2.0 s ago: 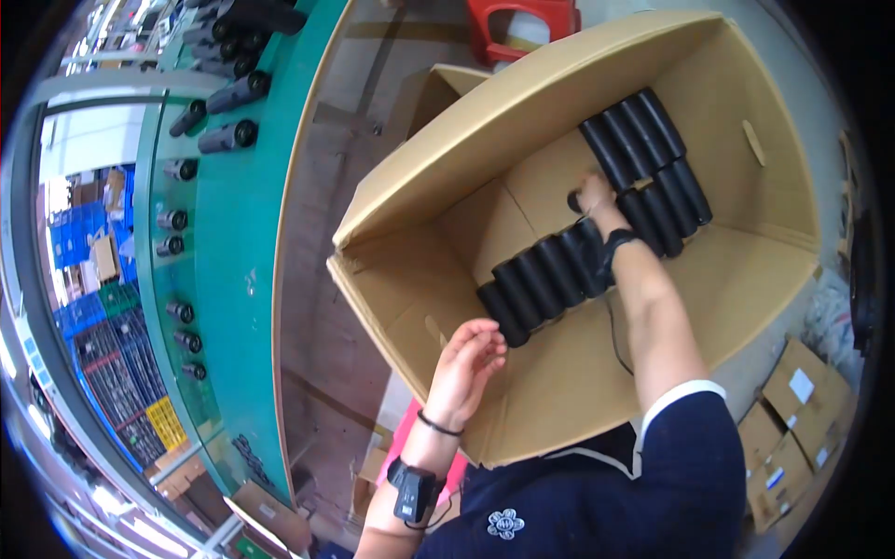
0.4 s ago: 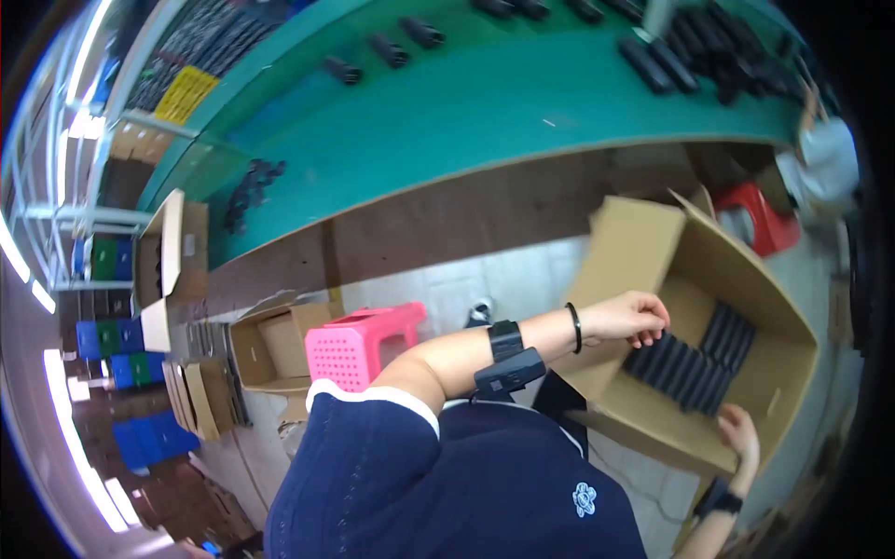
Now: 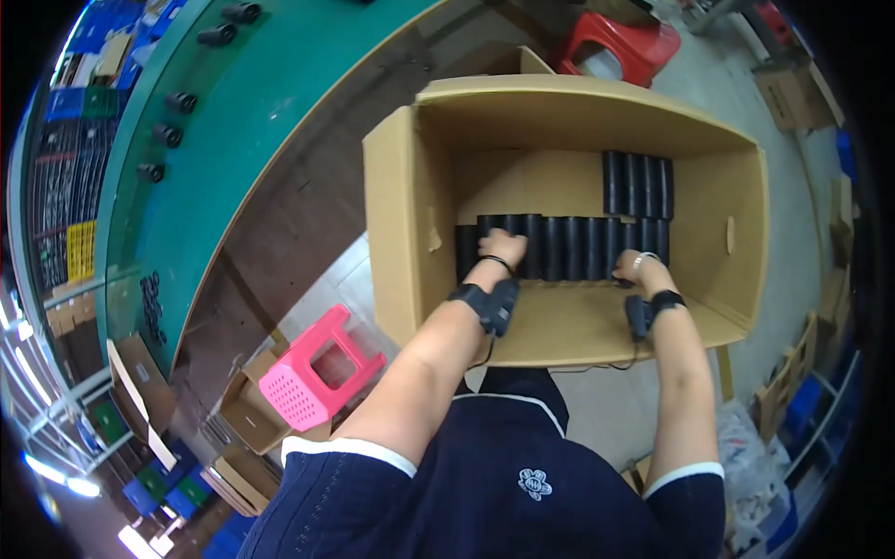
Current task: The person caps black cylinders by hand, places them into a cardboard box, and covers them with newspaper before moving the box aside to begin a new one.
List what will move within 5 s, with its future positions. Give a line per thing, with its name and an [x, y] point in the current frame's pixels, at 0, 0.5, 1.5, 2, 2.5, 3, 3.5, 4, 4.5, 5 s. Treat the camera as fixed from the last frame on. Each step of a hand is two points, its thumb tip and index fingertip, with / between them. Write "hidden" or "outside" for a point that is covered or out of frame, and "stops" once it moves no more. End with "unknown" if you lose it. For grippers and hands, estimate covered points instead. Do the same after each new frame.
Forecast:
bunch of black cylinders: [520, 249] [517, 238] [523, 240] [517, 230] [541, 221] [530, 222] [529, 225] [582, 223] [210, 351] [167, 263]
black cylinder: hidden hidden [543, 261] [540, 257] [572, 262] [563, 281] hidden hidden hidden hidden
left hand: [519, 239]/[507, 237] [470, 243]/[445, 240] [515, 244]/[498, 231] [505, 236]/[506, 241] [534, 228]/[541, 228] [521, 222]/[528, 228] [514, 228]/[515, 231] [587, 212]/[592, 202] [247, 281]/[290, 275] [161, 251]/[178, 237]
right hand: [615, 276]/[621, 271] [559, 245]/[580, 227] [544, 260]/[556, 233] [546, 247]/[536, 224] [573, 240]/[558, 214] [553, 229]/[538, 213] [539, 229]/[533, 214] [636, 215]/[615, 190] [285, 276]/[312, 238] [167, 232]/[184, 209]

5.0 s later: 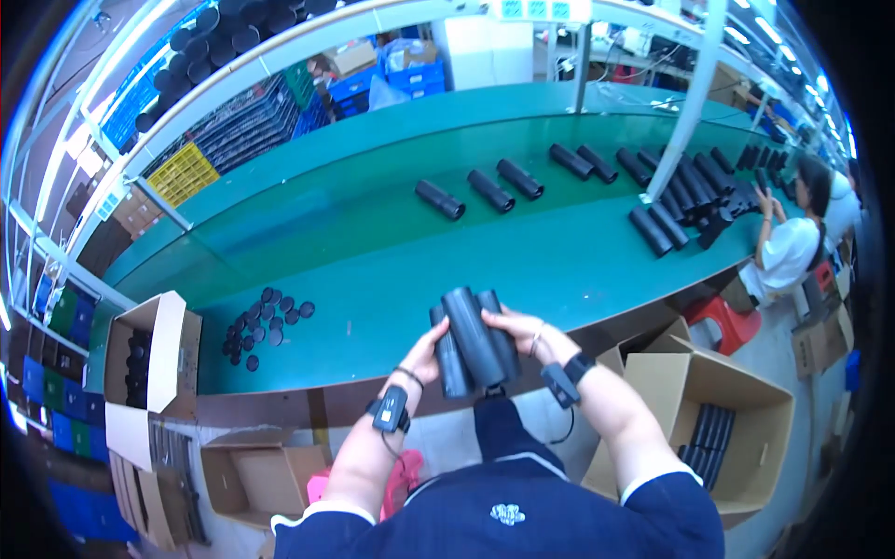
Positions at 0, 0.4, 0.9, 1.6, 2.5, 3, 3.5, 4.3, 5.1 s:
bunch of black cylinders: [473, 341] [443, 285] [432, 287] hidden hidden hidden hidden hidden hidden
black cylinder: hidden hidden [375, 266] [353, 264] [346, 268] [346, 272] [342, 271] stops
left hand: [445, 317]/[462, 320] [421, 263]/[431, 273] [399, 284]/[390, 276] [391, 305]/[378, 280] [389, 304]/[375, 286] [389, 310]/[375, 289] [390, 318]/[374, 289] [390, 315]/[373, 291] [388, 308]/[371, 286]
right hand: [483, 312]/[478, 301] [451, 261]/[459, 268] [471, 271]/[480, 257] [382, 295]/[383, 272] [379, 303]/[366, 274] [382, 295]/[373, 285] [378, 315]/[365, 281] [379, 304]/[364, 278] [372, 307]/[363, 278]

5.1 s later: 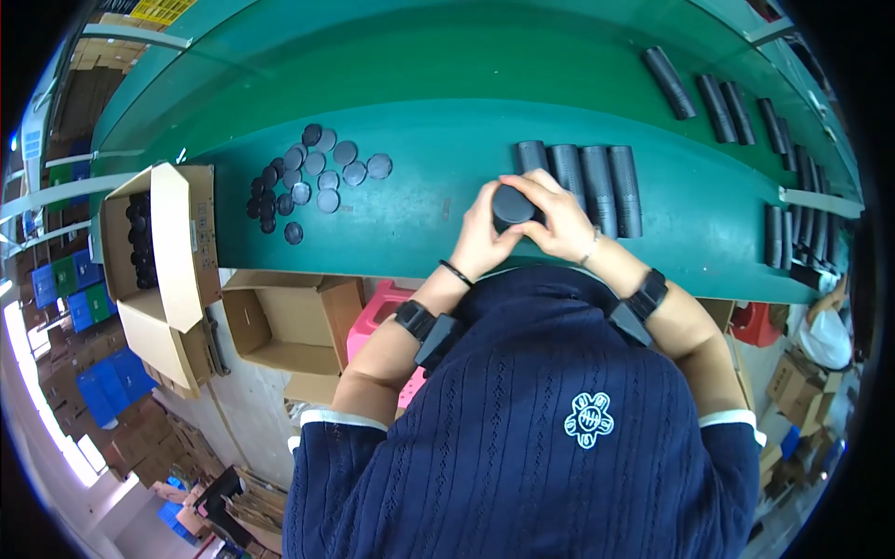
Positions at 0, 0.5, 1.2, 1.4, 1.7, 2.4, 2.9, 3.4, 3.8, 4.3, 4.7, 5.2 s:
black cylinder: [513, 207] [592, 78] [600, 39] stops
black cylinder: [534, 175] [534, 189] [510, 176] [516, 182] [507, 154] [511, 147] [547, 54] [574, 52] stops
black cylinder: [568, 187] [568, 187] [568, 187] [568, 187] [568, 187] [568, 187] [561, 192] [513, 156] [503, 163] [476, 133] [486, 31] [502, 35]
black cylinder: [598, 191] [598, 191] [598, 191] [598, 191] [598, 191] [598, 191] [598, 191] [598, 191] [598, 191] [598, 191] [598, 191] [562, 204]
left hand: [529, 230]/[509, 186] [532, 162]/[489, 135] [517, 201]/[510, 156] [527, 203]/[517, 163] [488, 158]/[489, 124] [529, 178]/[512, 122] [553, 163]/[523, 147] [523, 184]/[513, 139] [520, 198]/[502, 147] [458, 140]/[460, 115] [441, 152]/[448, 149] [549, 182]/[542, 171]
right hand: [515, 235]/[506, 181] [581, 116]/[607, 88] [522, 170]/[521, 161] [523, 177]/[527, 165] [519, 202]/[513, 137] [534, 178]/[535, 135] [549, 94]/[572, 61] [531, 123]/[525, 127] [520, 158]/[509, 151] [508, 188]/[499, 131] [498, 74]/[502, 43] [558, 198]/[567, 155]

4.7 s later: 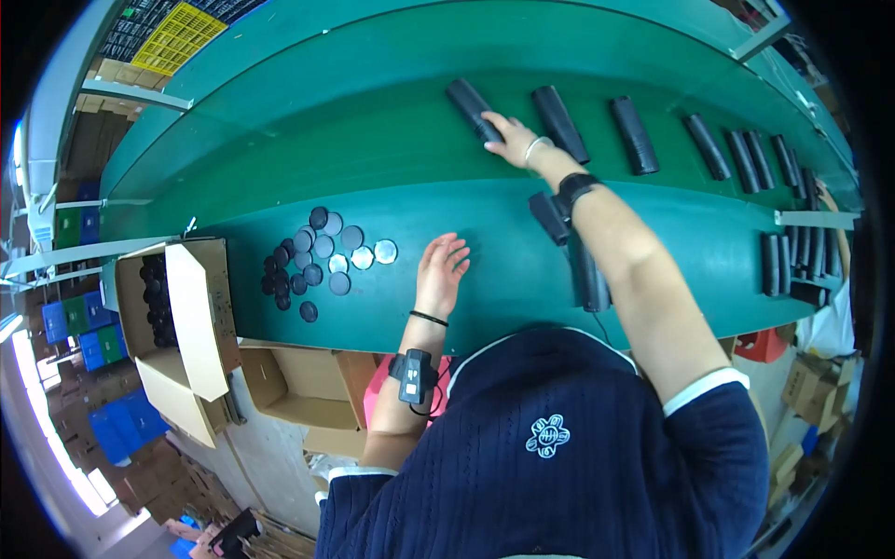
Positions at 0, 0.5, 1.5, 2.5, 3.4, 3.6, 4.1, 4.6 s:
black cylinder: [475, 113] [491, 127] stops
black cylinder: [586, 267] [560, 282] [497, 262] [390, 134] [478, 110] stops
black cylinder: [616, 252] [616, 252] [616, 252] [555, 248] [458, 279] [462, 283] [460, 300] [442, 283]
left hand: [441, 238]/[447, 231] [547, 255]/[540, 241] [513, 283]/[482, 238] [452, 167]/[437, 141] [471, 273]/[470, 246] [482, 291]/[473, 252] [490, 312]/[473, 267] [475, 295]/[457, 250]
right hand: [490, 143]/[492, 109] [557, 270]/[564, 224] [511, 256]/[504, 247] [541, 276]/[559, 231] [481, 260]/[471, 246] [483, 264]/[476, 251] [473, 322]/[469, 268] [462, 296]/[462, 239]

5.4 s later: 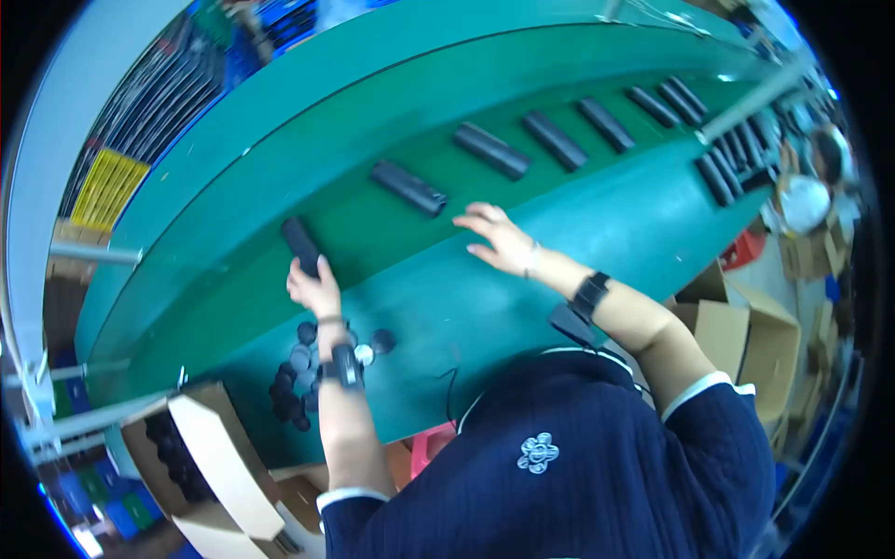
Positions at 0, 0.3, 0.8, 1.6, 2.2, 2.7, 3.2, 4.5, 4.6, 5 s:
black cylinder: [491, 151] [491, 151] [491, 151] [528, 151] [600, 238] [599, 236] [591, 279] [531, 394] [517, 397] [474, 392]
black cylinder: [302, 247] [330, 255] stops
round black cap: hidden hidden hidden hidden [612, 215] [608, 213] [618, 250] [549, 377] [535, 382] [489, 377]
left hand: [323, 262]/[296, 262] [503, 296]/[502, 288] [601, 297]/[601, 294] [552, 161]/[520, 139] [602, 268]/[589, 221] [607, 261]/[584, 223] [612, 280]/[593, 248] [554, 408]/[528, 378] [539, 413]/[515, 383] [487, 414]/[463, 388]
right hand: [467, 246]/[451, 213] [633, 361]/[631, 350] [656, 416]/[657, 405] [664, 345]/[662, 332] [622, 217]/[608, 208] [622, 220]/[608, 206] [629, 247]/[612, 238] [561, 372]/[535, 368] [548, 378]/[519, 373] [496, 378]/[475, 375]

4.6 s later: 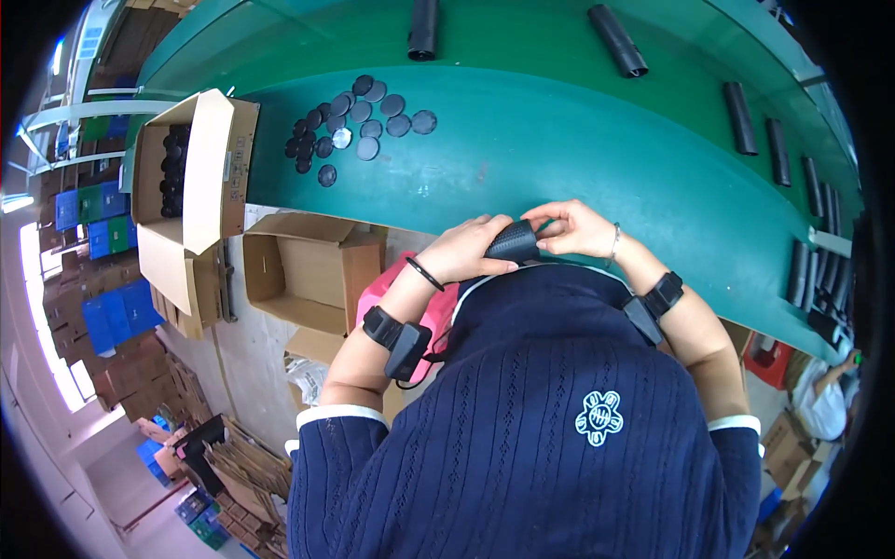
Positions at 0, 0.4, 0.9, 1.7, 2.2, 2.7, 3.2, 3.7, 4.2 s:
black cylinder: [505, 245] [439, 211] [341, 188] [403, 148] [498, 157] [493, 167] [493, 165] [490, 165] [483, 162]
round black cap: [531, 238] [495, 200] [382, 132] stops
round black cap: [424, 122] [424, 122] [427, 125] [493, 122] [560, 154] [544, 178] [550, 177] [549, 180] [543, 174]
left hand: [514, 269]/[513, 226] [468, 237]/[466, 200] [394, 197]/[387, 163] [454, 164]/[465, 128] [535, 200]/[533, 148] [543, 210]/[543, 157] [552, 197]/[547, 159] [553, 198]/[547, 162] [544, 193]/[537, 158]
right hand: [546, 246]/[524, 222] [501, 209]/[484, 197] [432, 123]/[428, 101] [507, 131]/[490, 102] [561, 176]/[553, 132] [554, 204]/[542, 158] [561, 203]/[548, 161] [556, 204]/[544, 163] [548, 199]/[536, 157]

